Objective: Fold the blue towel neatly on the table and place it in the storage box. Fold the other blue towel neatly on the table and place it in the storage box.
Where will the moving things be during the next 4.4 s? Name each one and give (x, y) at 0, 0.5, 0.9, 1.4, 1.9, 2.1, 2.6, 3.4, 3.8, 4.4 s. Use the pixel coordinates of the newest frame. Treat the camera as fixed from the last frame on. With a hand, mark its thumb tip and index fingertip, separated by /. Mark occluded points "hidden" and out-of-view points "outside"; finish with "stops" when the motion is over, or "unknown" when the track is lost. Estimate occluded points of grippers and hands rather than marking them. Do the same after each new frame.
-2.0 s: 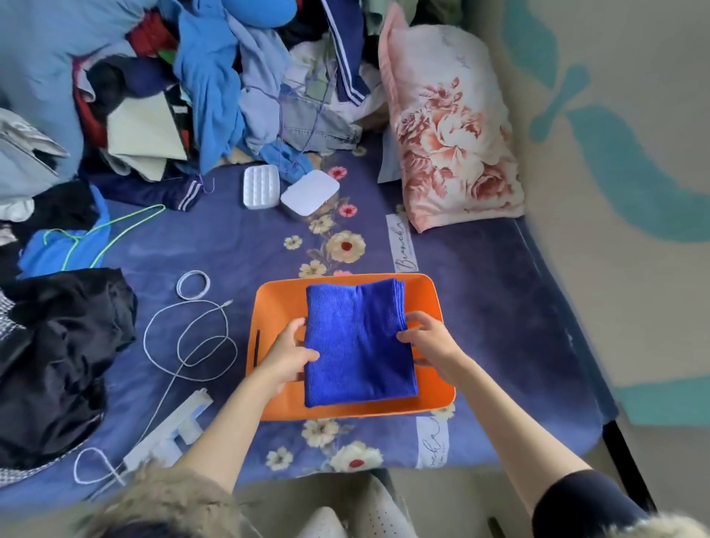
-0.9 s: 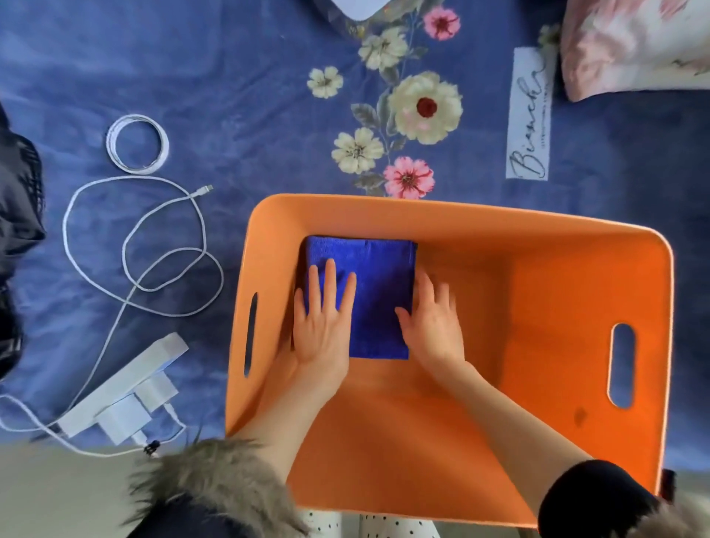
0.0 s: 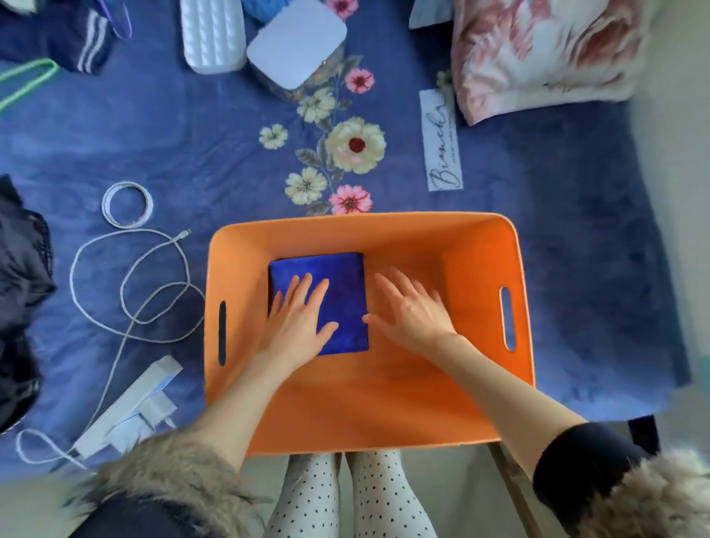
left hand: (336, 318)/(323, 273) (527, 334)/(505, 219) outside unknown
right hand: (365, 311)/(378, 265) (626, 364)/(701, 287) outside unknown

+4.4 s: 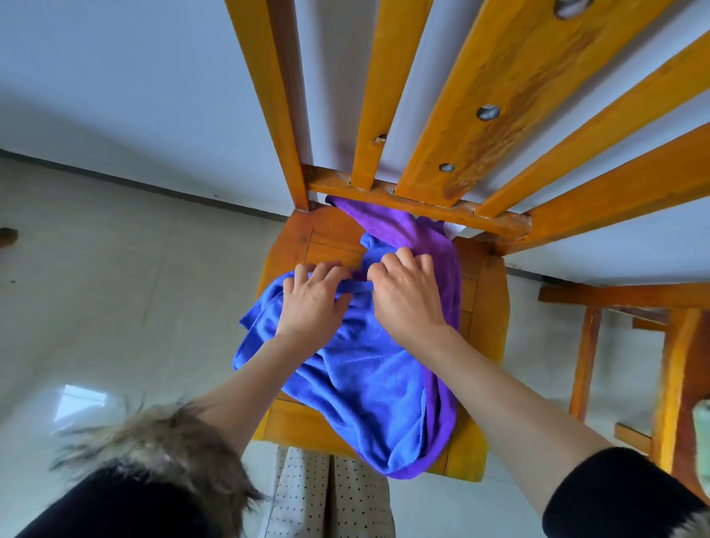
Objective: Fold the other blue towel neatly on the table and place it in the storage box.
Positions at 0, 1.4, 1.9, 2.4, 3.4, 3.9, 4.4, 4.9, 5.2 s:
blue towel: (353, 366) hidden hidden hidden hidden hidden hidden outside outside

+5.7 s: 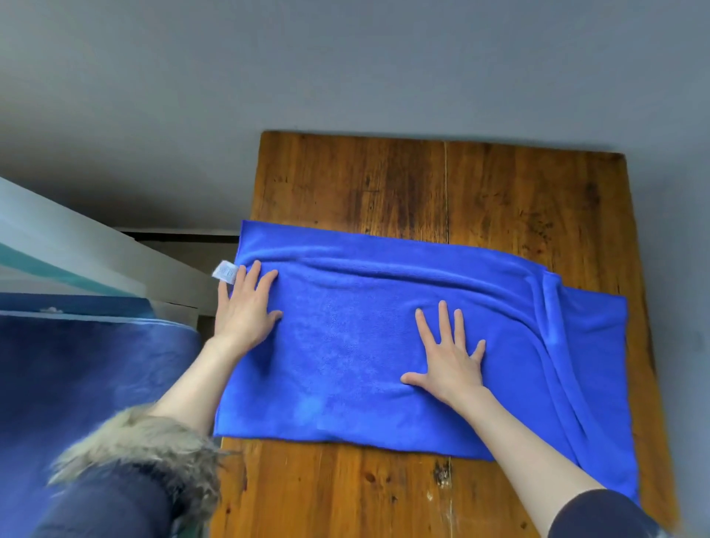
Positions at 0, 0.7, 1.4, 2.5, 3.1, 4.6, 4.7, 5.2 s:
blue towel: (416, 349) (411, 354) (433, 357) (478, 350) (488, 352) (447, 351) (446, 351) (423, 364)
left hand: (279, 306)/(268, 265) (309, 383)/(301, 319) (502, 392)/(507, 336) (553, 384)/(556, 311) (566, 402)/(568, 342) (555, 415)/(558, 416) (552, 412)/(554, 414) (475, 413)/(478, 417)
right hand: (399, 376)/(421, 307) (394, 385)/(415, 323) (573, 368)/(582, 330) (591, 375)/(602, 333) (659, 391)/(642, 382) (583, 300)/(565, 280) (583, 292)/(571, 283) (577, 290)/(573, 289)

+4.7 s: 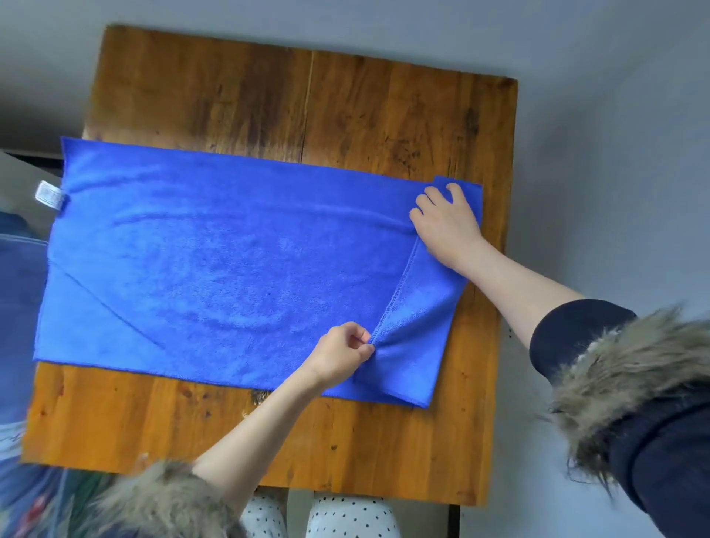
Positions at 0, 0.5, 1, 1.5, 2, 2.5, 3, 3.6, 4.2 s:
blue towel: (261, 272) (213, 278) (123, 300) (163, 279) (166, 273) (230, 309) (290, 365) (292, 370) (268, 359)
left hand: (371, 343)/(368, 344) (268, 332)/(265, 335) (32, 332)/(22, 336) (39, 324)/(51, 314) (76, 328)/(72, 307) (138, 304)/(141, 280) (204, 287)/(225, 269) (188, 281)/(191, 286) (128, 251)/(142, 252)
right hand: (436, 227)/(427, 217) (407, 217)/(406, 216) (156, 149)/(139, 154) (86, 165)/(86, 128) (218, 239)/(217, 196) (300, 324)/(320, 289) (368, 366)/(386, 364) (393, 263)/(394, 265) (416, 223)/(404, 228)

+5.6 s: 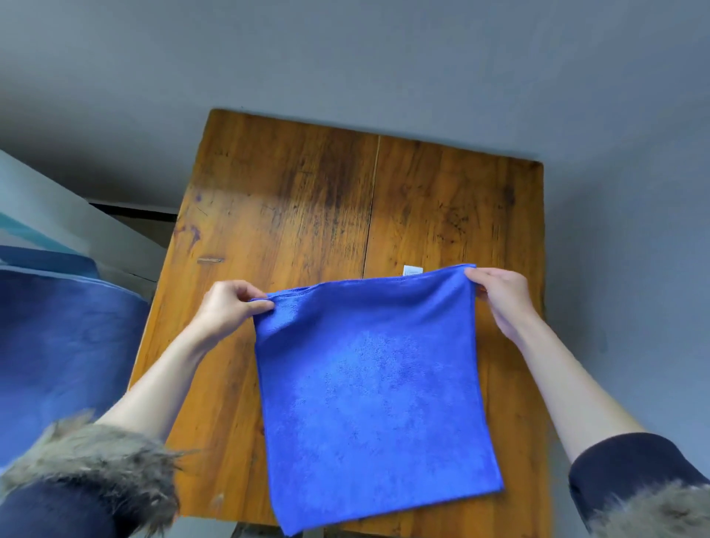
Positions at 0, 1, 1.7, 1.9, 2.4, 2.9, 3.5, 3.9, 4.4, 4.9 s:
blue towel: (375, 397) (197, 127) hidden hidden (170, 323) (184, 257) (331, 223) (376, 174) (347, 406) (350, 401)
left hand: (273, 304)/(266, 304) outside unknown

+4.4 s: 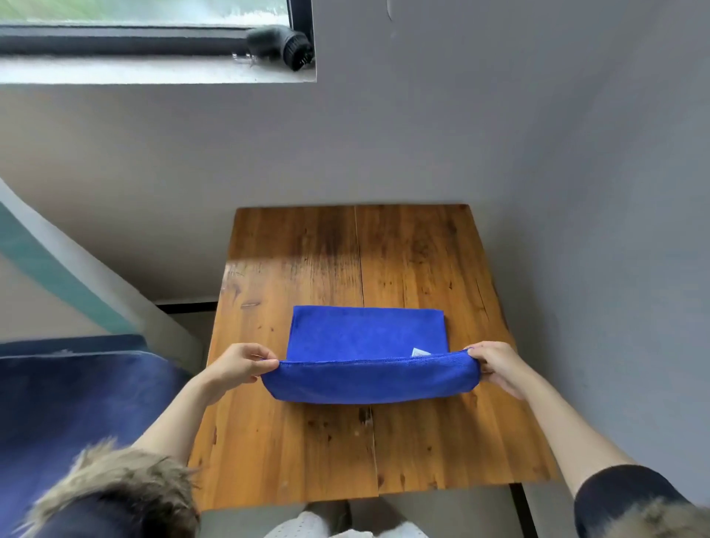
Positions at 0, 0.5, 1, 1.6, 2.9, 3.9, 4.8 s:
blue towel: (371, 359) (372, 364) (370, 356) (370, 358) (370, 357) (342, 347) (384, 354)
left hand: (278, 361)/(277, 367) (290, 340)/(290, 345) (299, 314)/(300, 315) (300, 312)/(297, 310) (293, 339)/(287, 327) (278, 328)/(270, 329) (392, 351)/(389, 337)
right hand: (472, 356)/(460, 355) (468, 346)/(458, 344) (455, 322)/(447, 320) (448, 315)/(445, 318) (384, 356)/(395, 333) (345, 367)/(352, 339) (425, 378)/(418, 369)

